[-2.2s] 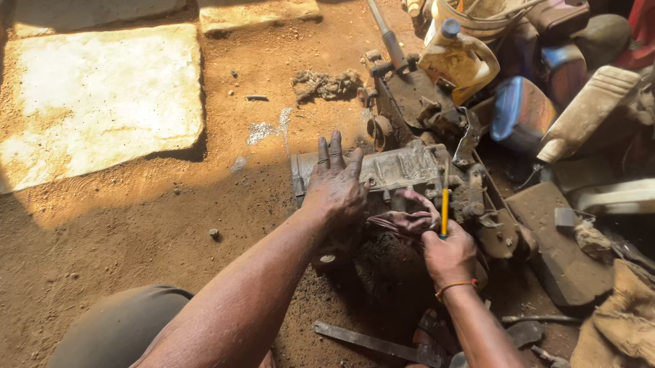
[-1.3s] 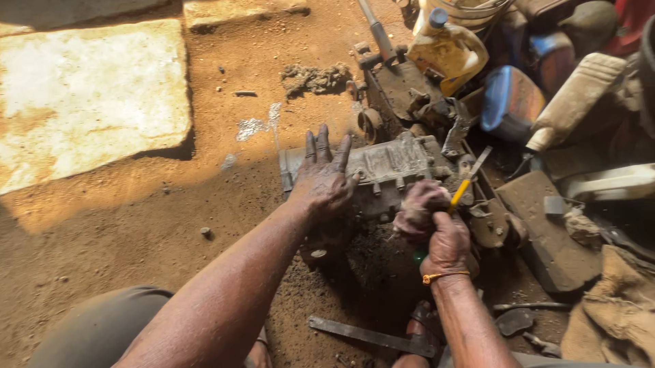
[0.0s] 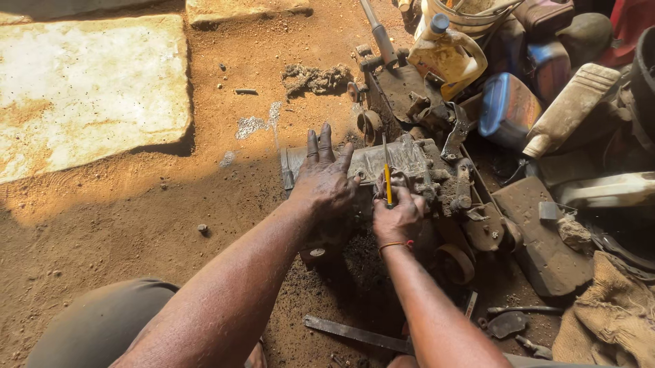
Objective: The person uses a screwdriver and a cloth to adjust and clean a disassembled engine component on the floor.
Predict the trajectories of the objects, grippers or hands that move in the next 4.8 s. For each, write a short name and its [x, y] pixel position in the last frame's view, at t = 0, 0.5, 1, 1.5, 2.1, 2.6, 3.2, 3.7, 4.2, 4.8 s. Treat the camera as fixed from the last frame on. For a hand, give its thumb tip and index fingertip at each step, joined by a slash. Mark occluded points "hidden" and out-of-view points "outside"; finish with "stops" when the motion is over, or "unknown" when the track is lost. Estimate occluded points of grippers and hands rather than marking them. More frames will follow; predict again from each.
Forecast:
yellow and green screwdriver: [389, 189] [416, 205] [388, 203] [428, 246] [423, 243] [387, 249] [408, 240] [409, 240] [407, 237] [412, 228]
dirty pink cloth: [393, 187] [379, 221] [368, 212] [401, 269] [312, 205] [339, 210] stops
left hand: [359, 178]/[347, 142] [360, 177]/[349, 143] [364, 180]/[348, 139] [417, 290]/[400, 265] [313, 220]/[291, 207] [330, 205]/[326, 174] [329, 202]/[327, 166] [333, 227]/[323, 179] stops
right hand: [379, 201]/[389, 192] [395, 225]/[385, 217] [378, 217]/[376, 218] [428, 259]/[419, 253] [419, 258]/[426, 230] [391, 269]/[393, 244] [410, 254]/[411, 232] [413, 254]/[414, 232] [410, 250]/[408, 233] [416, 239]/[413, 224]

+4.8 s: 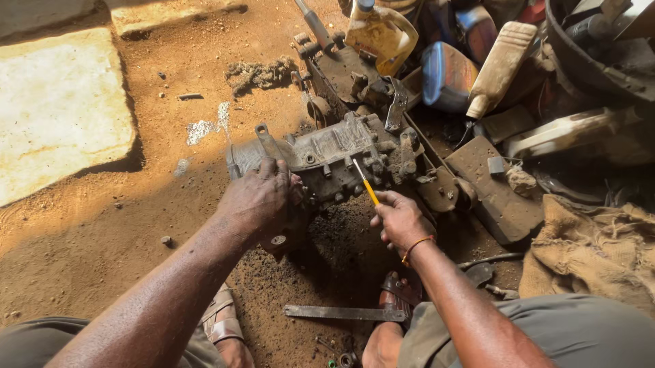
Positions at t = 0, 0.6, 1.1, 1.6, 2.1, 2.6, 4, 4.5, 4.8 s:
yellow and green screwdriver: [374, 197] [371, 200] [380, 191] [385, 187] [376, 177] [375, 166] [382, 169] [367, 170] [372, 179]
left hand: [295, 210]/[280, 166] [297, 217]/[279, 156] [292, 208]/[280, 159] [294, 212]/[279, 157] [282, 190]/[280, 170] [290, 194]/[272, 164] [290, 200]/[278, 164] [294, 199]/[280, 160] [298, 191]/[277, 152]
right hand: [378, 206]/[375, 194] [378, 203]/[370, 197] [387, 202]/[386, 194] [388, 198]/[385, 186] [394, 197]/[384, 174] [393, 179]/[394, 180] [407, 183]/[394, 172] [392, 180]/[383, 181] [394, 190]/[386, 180]

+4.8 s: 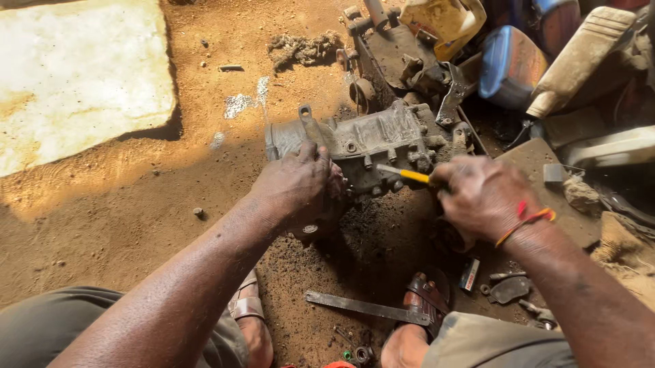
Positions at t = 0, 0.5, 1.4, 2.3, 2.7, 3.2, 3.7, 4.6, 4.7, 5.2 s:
yellow and green screwdriver: [420, 178] [427, 162] [433, 161] [408, 185] [379, 219] [365, 223] [364, 208] stops
left hand: [336, 182]/[316, 136] [319, 194]/[319, 146] [330, 195]/[319, 145] [337, 181]/[327, 146] [327, 187]/[323, 147] [322, 191]/[316, 151] [331, 187]/[322, 147] [329, 185]/[328, 147] [337, 190]/[325, 147] [327, 189]/[324, 146]
right hand: [444, 193]/[435, 181] [443, 176]/[441, 163] [451, 174]/[448, 162] [420, 200]/[427, 189] [379, 236]/[376, 236] [361, 238]/[355, 239] [362, 221]/[358, 231] [368, 221]/[365, 235] [371, 218]/[366, 232] [369, 219]/[362, 234]

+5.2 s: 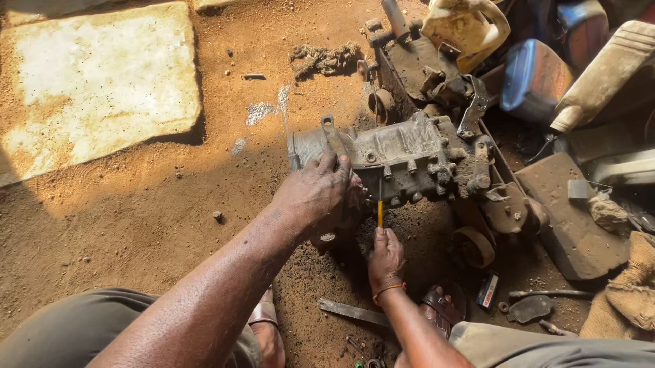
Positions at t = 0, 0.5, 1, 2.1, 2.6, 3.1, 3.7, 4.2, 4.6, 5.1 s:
yellow and green screwdriver: [381, 217] [384, 199] [380, 213] [398, 220] [385, 215] [383, 218] [368, 224] [373, 218] stops
dirty pink cloth: [355, 192] [357, 188] [352, 187] [346, 190] [346, 187] [339, 191] [288, 223] [285, 231] hidden hidden
left hand: [341, 196]/[339, 154] [346, 196]/[340, 156] [341, 191]/[336, 152] [345, 189]/[336, 155] [346, 185]/[336, 157] [338, 211]/[337, 153] [323, 167]/[310, 164] [339, 202]/[323, 138] [345, 211]/[324, 145] [350, 207]/[320, 143]
right hand: [381, 226]/[373, 242] [382, 215]/[378, 218] [378, 224]/[374, 237] [396, 241]/[399, 214] [382, 234]/[390, 208] [375, 240]/[382, 213] [368, 243]/[373, 218] stops

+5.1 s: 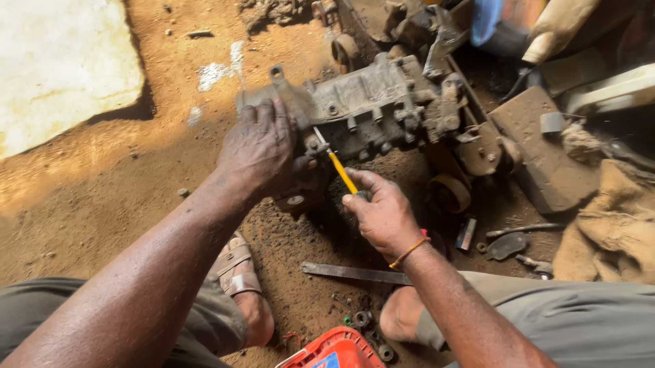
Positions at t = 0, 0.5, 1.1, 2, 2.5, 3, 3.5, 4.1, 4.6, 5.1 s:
yellow and green screwdriver: [345, 177] [352, 176] [353, 179] [351, 178] [350, 180] [352, 181] [351, 180] [376, 179] [382, 167] [369, 174]
left hand: [316, 164]/[274, 97] [323, 162]/[280, 97] [325, 162]/[282, 100] [324, 162]/[281, 96] [325, 163]/[284, 98] [325, 163]/[285, 101] [323, 163]/[284, 101] [300, 135]/[287, 100] [288, 133]/[283, 102] [305, 150]/[282, 99]
right hand: [344, 199]/[346, 173] [351, 197]/[349, 173] [352, 200]/[352, 176] [350, 201]/[350, 178] [350, 202]/[349, 178] [350, 203]/[352, 179] [350, 203]/[351, 180] [371, 198]/[373, 175] [377, 186]/[382, 156] [365, 190]/[371, 161]

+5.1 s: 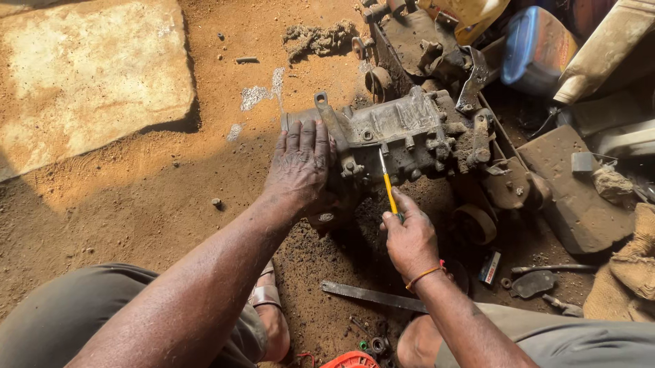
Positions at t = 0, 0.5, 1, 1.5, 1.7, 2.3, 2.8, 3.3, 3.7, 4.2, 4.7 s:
yellow and green screwdriver: [391, 197] [380, 199] [374, 192] [371, 202] [366, 203] [377, 202] [371, 199] [367, 187] [369, 184] [375, 193] [365, 194]
left hand: [333, 171]/[316, 124] [323, 174]/[312, 126] [313, 164]/[311, 124] [323, 184]/[311, 129] [319, 169]/[315, 127] [329, 188]/[309, 127] [331, 192]/[308, 131] [339, 201]/[313, 123] stops
right hand: [386, 213]/[393, 186] [378, 215]/[380, 190] [381, 225]/[383, 198] [373, 231]/[376, 202] [369, 230]/[375, 198] [369, 225]/[375, 199] [368, 217]/[373, 193] [378, 223]/[375, 193] [385, 211]/[378, 203] [380, 219]/[379, 192] [370, 220]/[372, 193]

